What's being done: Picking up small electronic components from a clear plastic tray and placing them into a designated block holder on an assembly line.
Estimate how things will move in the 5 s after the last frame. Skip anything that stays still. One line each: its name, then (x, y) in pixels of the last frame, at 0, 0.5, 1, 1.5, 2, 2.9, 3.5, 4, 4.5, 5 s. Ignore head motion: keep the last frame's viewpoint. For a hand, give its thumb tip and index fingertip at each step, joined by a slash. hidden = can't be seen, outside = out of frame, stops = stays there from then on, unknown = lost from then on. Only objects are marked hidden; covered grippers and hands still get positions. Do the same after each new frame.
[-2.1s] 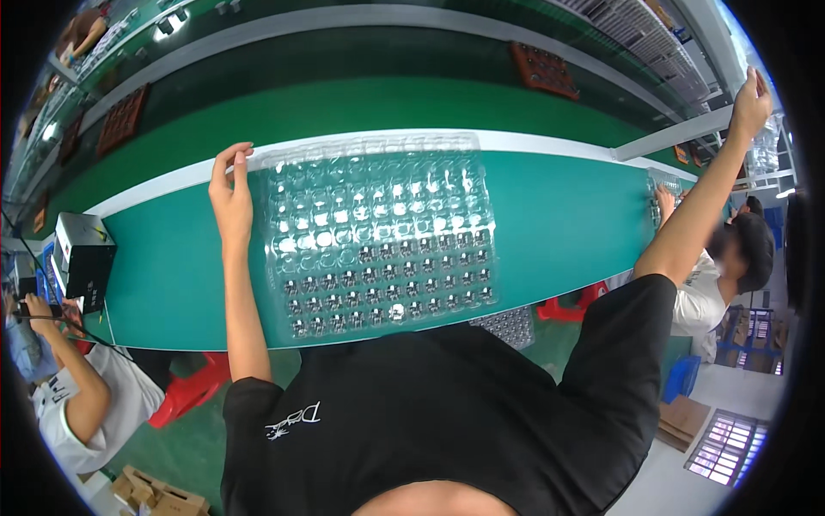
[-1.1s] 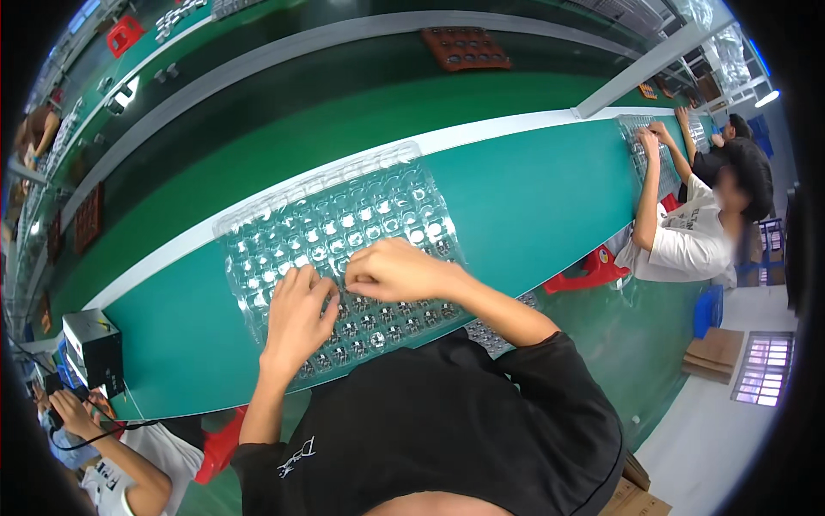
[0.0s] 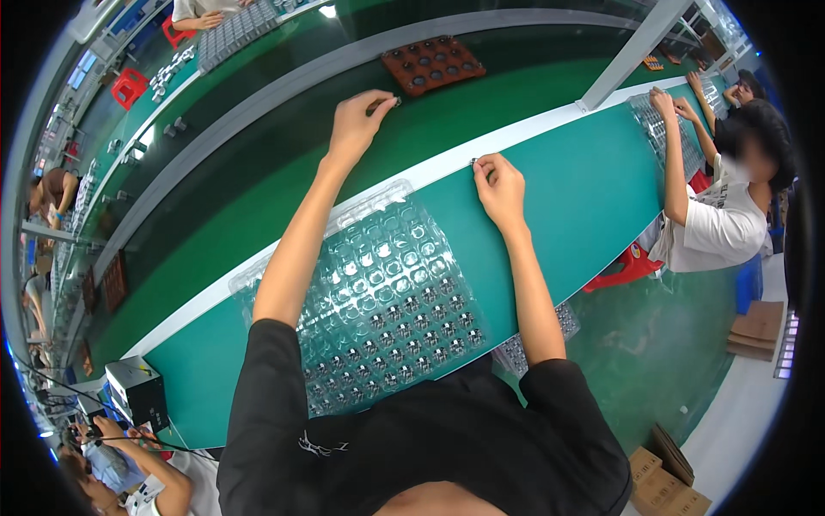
brown block holder: (432, 64) (432, 64) (409, 68) (396, 71) (384, 79) (340, 97) (340, 97) (348, 95) (341, 100) (329, 105)
small electronic component: (397, 101) (407, 83) hidden hidden hidden hidden hidden hidden hidden hidden
small electronic component: (474, 161) (478, 158) (474, 161) (413, 88) hidden hidden hidden hidden hidden hidden
small electronic component: (378, 319) (378, 319) (378, 319) (378, 319) (378, 319) (380, 324) (311, 104) hidden hidden hidden
small electronic component: (394, 311) (394, 311) (394, 311) (394, 311) (394, 311) (395, 319) (423, 139) (428, 141) (427, 143) (374, 116)
left hand: (392, 102)/(390, 97) (406, 82)/(401, 78) (399, 87)/(395, 90) (387, 95)/(385, 97) (367, 102)/(362, 97) (380, 335)/(371, 324) (309, 108)/(308, 104) (347, 89)/(343, 87) (334, 95)/(332, 93) (322, 102)/(320, 101)
right hand: (476, 166)/(479, 164) (481, 165)/(481, 164) (478, 167)/(478, 165) (416, 92)/(417, 89) (397, 89)/(395, 88) (406, 323)/(406, 313) (428, 136)/(428, 139) (435, 140)/(434, 141) (433, 142)/(432, 142) (381, 116)/(381, 118)

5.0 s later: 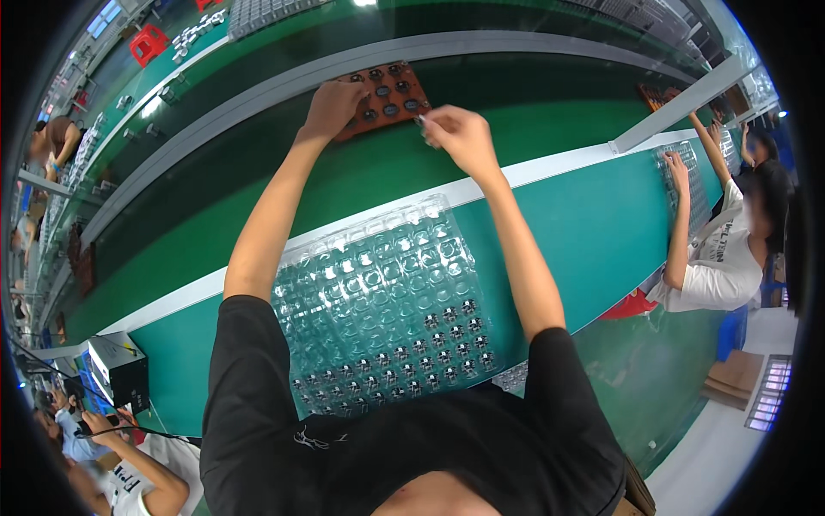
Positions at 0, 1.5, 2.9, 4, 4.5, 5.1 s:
brown block holder: (375, 99) (336, 115) (294, 127) (280, 130) (273, 134) (267, 139)
small electronic component: (432, 320) (432, 320) (344, 167) hidden hidden hidden
small electronic component: (450, 313) (450, 313) (414, 201) (311, 137) (299, 141) hidden
left hand: (364, 94)/(361, 92) (323, 111)/(323, 108) (335, 172)/(334, 165) (286, 147)/(289, 140) (275, 154)/(277, 146) (264, 157)/(266, 148)
right hand: (428, 122)/(426, 123) (344, 101)/(344, 100) (423, 210)/(422, 205) (315, 135)/(314, 131) (297, 143)/(299, 138) (280, 145)/(276, 143)

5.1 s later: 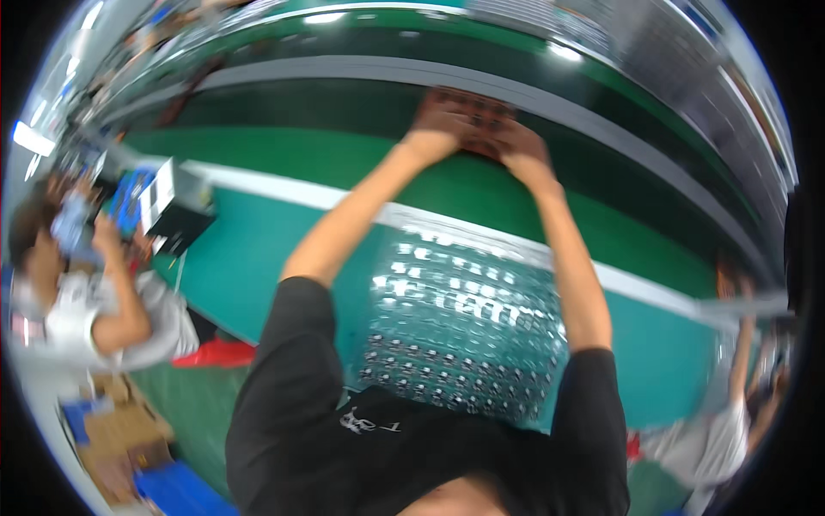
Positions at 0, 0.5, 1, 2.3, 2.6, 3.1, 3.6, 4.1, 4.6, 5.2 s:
brown block holder: (467, 123) (450, 120) (348, 106) stops
left hand: (470, 138)/(476, 132) (465, 139)/(463, 138) (401, 130)/(402, 124) (351, 166)/(347, 154) (328, 167)/(328, 156) (165, 310)/(159, 310) (117, 323)/(110, 329) (206, 114)/(188, 109) (211, 115)/(192, 102) (264, 126)/(270, 119)
right hand: (492, 140)/(487, 135) (486, 140)/(485, 137) (530, 152)/(533, 146) (620, 236)/(618, 242) stops

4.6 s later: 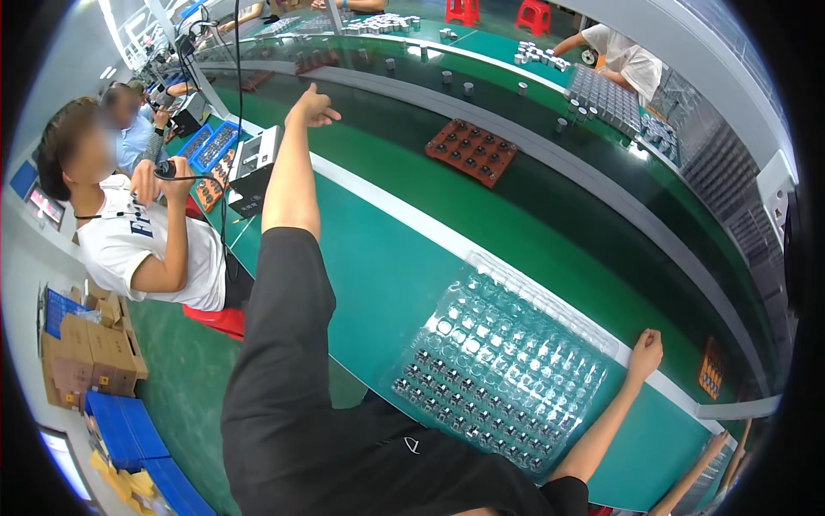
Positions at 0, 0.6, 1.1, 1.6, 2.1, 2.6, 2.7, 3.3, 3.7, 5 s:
orange block holder: (712, 368) (712, 368) (712, 368) (712, 368) (712, 368) (712, 368) (712, 368) (712, 368) (712, 368) (687, 354)
small electronic component: (561, 421) (561, 421) (561, 421) (561, 421) (561, 418) (561, 415) (559, 414) (623, 410) stops
small electronic component: (545, 424) (545, 424) (545, 424) (545, 424) (545, 424) (545, 424) (545, 424) (549, 420) (552, 416) (668, 352)
left hand: (324, 106)/(307, 86) (374, 136)/(379, 133) (412, 204)/(404, 211) (397, 191)/(389, 201) (469, 316)/(471, 314) (488, 371)/(498, 365) (489, 372)/(499, 364) (528, 426)/(537, 413) (547, 416)/(546, 408) (672, 353)/(670, 348)
right hand: (646, 331)/(645, 335) (644, 330)/(643, 334) (643, 338)/(642, 341) (643, 356)/(643, 357) (569, 375)/(573, 374) (553, 431)/(558, 426) (554, 426)/(557, 420) (618, 413)/(619, 412) stops

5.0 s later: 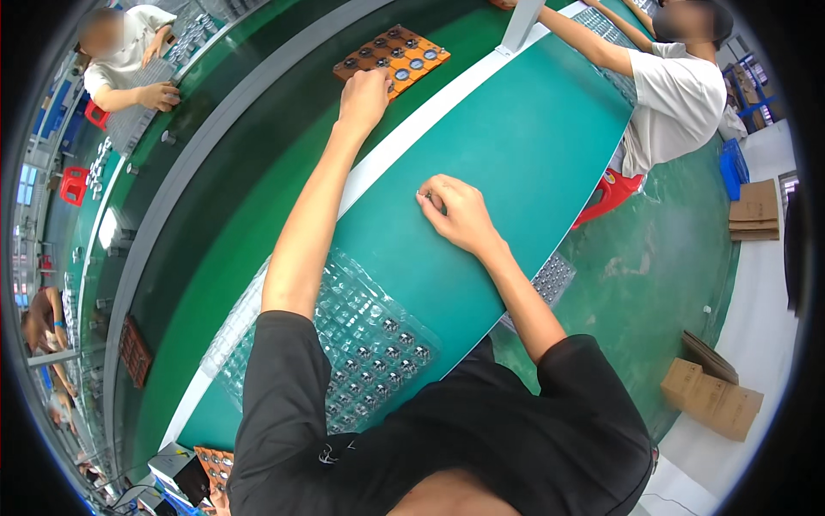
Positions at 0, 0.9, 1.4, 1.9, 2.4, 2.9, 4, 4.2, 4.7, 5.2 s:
orange block holder: (392, 62) (372, 80) (358, 84) (346, 95) (332, 106) (325, 112) (296, 145) (268, 185) stops
small electronic component: (423, 195) (418, 185) (366, 102) (349, 115) (329, 133) (319, 144) (260, 220) stops
small electronic component: (389, 85) (355, 111) stops
small electronic component: (365, 351) (365, 351) (365, 351) (365, 351) (365, 351) (365, 351) (365, 351) (365, 351) (359, 355) (291, 294)
small electronic component: (391, 325) (391, 325) (391, 325) (391, 325) (391, 325) (391, 325) (391, 325) (391, 325) (392, 327) (389, 221)
left hand: (390, 80)/(385, 81) (323, 156)/(321, 152) (275, 334)/(280, 331) (273, 386)/(279, 384) (281, 381)/(285, 378) (297, 370)/(300, 368) (302, 371)/(303, 368) (309, 373)/(308, 371) (370, 363)/(359, 356) (297, 293)/(294, 292)
right hand: (425, 199)/(428, 196) (430, 174)/(432, 172) (388, 86)/(390, 80) (376, 92)/(374, 88) (362, 97)/(363, 93) (353, 104)/(350, 102) (342, 119)/(347, 111) (340, 176)/(345, 169) (407, 326)/(396, 319) (398, 220)/(395, 217)

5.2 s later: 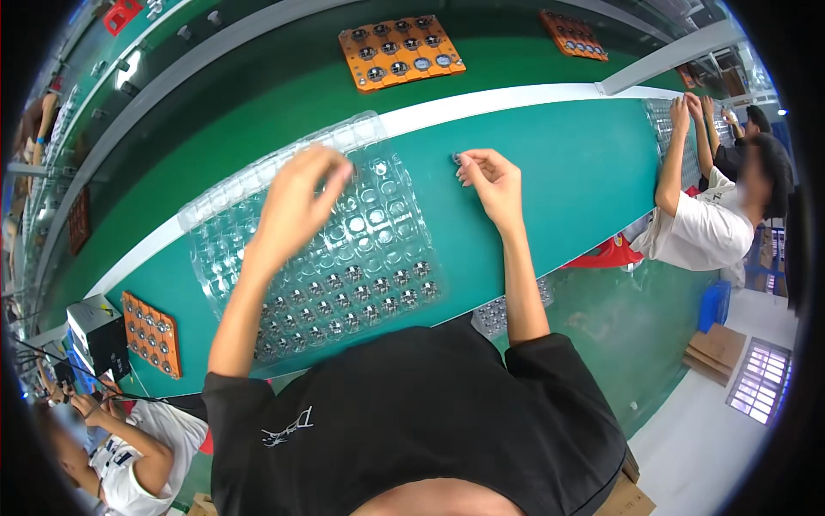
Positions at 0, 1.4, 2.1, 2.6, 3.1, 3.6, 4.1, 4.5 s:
orange block holder: (401, 52) (364, 58) (340, 65) (321, 71) (309, 77) (298, 82) (283, 86) (276, 92)
small electronic component: (375, 75) (375, 75) (375, 75) (375, 75) (268, 118) hidden hidden hidden
small electronic component: (351, 168) (384, 72) (336, 87) stops
small electronic component: (456, 159) (437, 90) (381, 73) (351, 82) (294, 108) stops
left hand: (345, 174)/(340, 173) (383, 70)/(379, 69) (297, 92)/(296, 93) (288, 110)/(285, 103) (292, 105)/(291, 98) (283, 110)/(279, 101) (285, 107)/(283, 101) (271, 116)/(275, 109)
right hand: (460, 163)/(457, 160) (441, 92)/(438, 91) (392, 65)/(388, 59) (377, 71)/(374, 68) (375, 69)/(374, 61) (428, 98)/(426, 92) stops

